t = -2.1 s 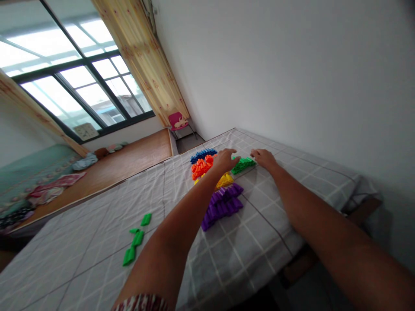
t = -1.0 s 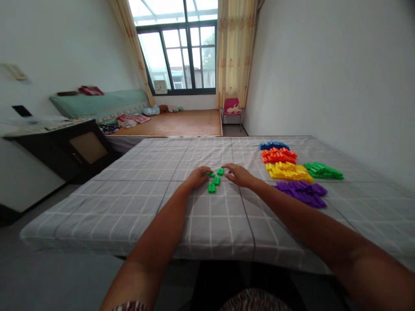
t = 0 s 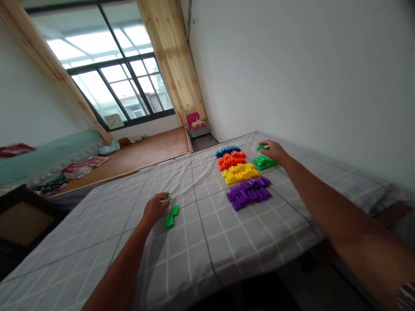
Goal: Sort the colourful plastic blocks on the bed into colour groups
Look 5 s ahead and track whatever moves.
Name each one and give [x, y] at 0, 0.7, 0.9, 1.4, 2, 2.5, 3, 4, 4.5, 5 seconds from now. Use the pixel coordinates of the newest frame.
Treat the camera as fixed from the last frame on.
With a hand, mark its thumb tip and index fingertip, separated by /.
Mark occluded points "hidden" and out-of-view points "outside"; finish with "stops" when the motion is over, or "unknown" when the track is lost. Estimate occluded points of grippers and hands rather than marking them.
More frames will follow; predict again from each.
green plastic block: [261, 148] [274, 157] hidden hidden hidden hidden hidden hidden hidden hidden
small green plastic block: [168, 198] [246, 154] [251, 152] [254, 157] [254, 156] [266, 153] [278, 150] hidden hidden hidden
left hand: [170, 199]/[170, 196] [246, 158]/[248, 152] [252, 156]/[253, 151] [253, 157]/[256, 156] [251, 159]/[254, 154] [271, 148]/[271, 147] [255, 156]/[267, 155] [242, 154]/[248, 153] [168, 206]/[172, 203] [171, 233]/[175, 214]
right hand: [260, 152]/[258, 146] [277, 160]/[269, 153] [281, 154]/[276, 146] [282, 151]/[277, 146] [280, 153]/[274, 149] [275, 147]/[272, 145] [280, 150]/[278, 150] [282, 152]/[280, 155] [261, 158]/[258, 160] [180, 219]/[174, 212]

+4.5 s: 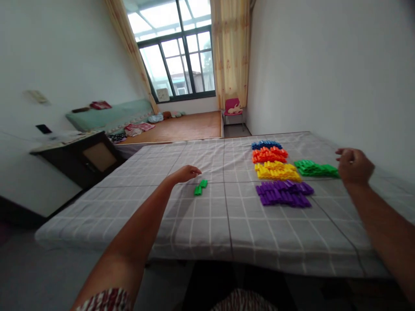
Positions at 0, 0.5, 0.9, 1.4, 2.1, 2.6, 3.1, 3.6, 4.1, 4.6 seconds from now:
green plastic block: [204, 183] [204, 184] [219, 177] [331, 155] hidden hidden hidden hidden hidden hidden
green plastic block: [198, 190] [198, 190] [199, 186] [253, 162] [305, 150] hidden hidden hidden hidden hidden
left hand: [198, 176]/[201, 175] [197, 198]/[202, 185] [199, 191]/[201, 185] [251, 167]/[252, 161] [304, 155]/[304, 149] [311, 158]/[307, 158] [299, 159]/[296, 162] [290, 185]/[292, 186] [322, 214]/[322, 214] [328, 212]/[325, 210]
right hand: [310, 161]/[305, 162] [207, 190]/[202, 183] [222, 182]/[216, 180] [327, 154]/[323, 149] [325, 167]/[314, 155] [340, 160]/[329, 153] [339, 156]/[328, 158] [344, 154]/[329, 160] [338, 148]/[325, 159] [318, 154]/[313, 161]

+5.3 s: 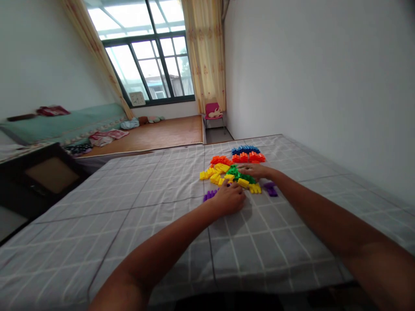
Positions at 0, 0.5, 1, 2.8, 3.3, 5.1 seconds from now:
heap of colourful plastic blocks: [232, 175] [190, 181] [187, 175] [179, 184] [171, 189] [131, 194]
left hand: [244, 204]/[241, 200] [187, 207]/[186, 207] [213, 192]/[214, 192] [176, 192]/[179, 186] [179, 216]/[186, 212] [153, 208]/[156, 205]
right hand: [238, 171]/[236, 169] [185, 179]/[184, 178] [249, 140]/[250, 137] [245, 165]/[242, 161] [196, 172]/[194, 173] unknown

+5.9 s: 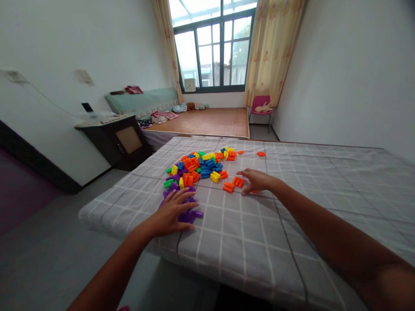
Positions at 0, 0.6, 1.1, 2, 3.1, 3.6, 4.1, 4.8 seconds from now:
heap of colourful plastic blocks: [193, 176] [197, 174] [195, 175] [209, 177] [224, 179] [248, 178] [244, 181] [262, 193]
left hand: [191, 225]/[197, 204] [173, 190]/[173, 179] [170, 172]/[171, 171] [209, 153]/[213, 160] [206, 215]/[202, 179] [252, 205]/[253, 179] [198, 154]/[201, 154] [252, 173]/[254, 172]
right hand: [243, 193]/[236, 174] [264, 148]/[258, 149] [236, 145]/[235, 147] [219, 153]/[219, 159] [257, 163]/[250, 161] [267, 158]/[257, 161] [267, 160]/[258, 163] [276, 155]/[267, 160]

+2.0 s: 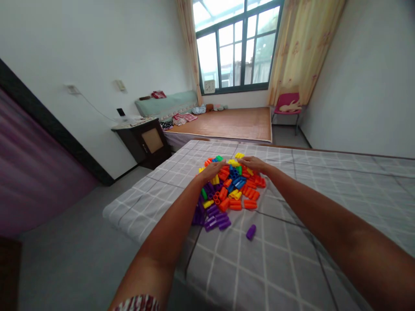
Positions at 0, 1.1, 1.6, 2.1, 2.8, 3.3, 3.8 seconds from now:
heap of colourful plastic blocks: [226, 189] [244, 194] [274, 197] [269, 199] [293, 218] [290, 219] [281, 209]
left hand: [227, 161]/[231, 168] [221, 233]/[217, 190] [278, 232]/[280, 198] [214, 161]/[218, 160] [279, 189]/[281, 187] [255, 157]/[254, 159] [226, 167]/[223, 163]
right hand: [237, 161]/[238, 166] [285, 176]/[275, 172] [299, 171]/[285, 172] [298, 172]/[285, 175] [311, 168]/[298, 172] [309, 167]/[296, 173] [318, 166]/[311, 166]

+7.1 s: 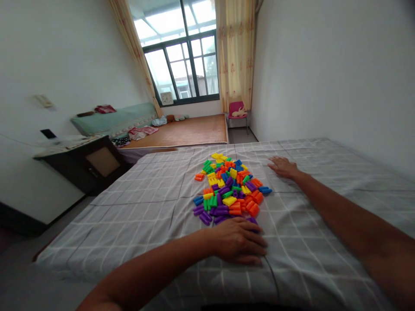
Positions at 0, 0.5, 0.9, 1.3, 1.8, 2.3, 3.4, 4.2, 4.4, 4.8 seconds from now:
heap of colourful plastic blocks: [228, 190] [229, 191] [227, 191] [224, 184] [228, 177] [222, 177] stops
orange plastic block: hidden hidden hidden hidden hidden hidden hidden [263, 156] [279, 163] [281, 163]
left hand: [259, 266]/[268, 257] [216, 172]/[216, 167] [213, 172]/[215, 166] [211, 174]/[215, 171] [228, 226]/[238, 215] [254, 212]/[260, 211] [265, 214]/[272, 205] [261, 210]/[269, 206] stops
right hand: [270, 166]/[271, 161] [243, 164]/[241, 160] [233, 181]/[226, 174] [228, 182]/[221, 173] [253, 228]/[235, 210] [245, 170]/[241, 167] [259, 154]/[258, 152] [263, 159]/[259, 154] [277, 163]/[275, 161] [281, 168]/[275, 161]

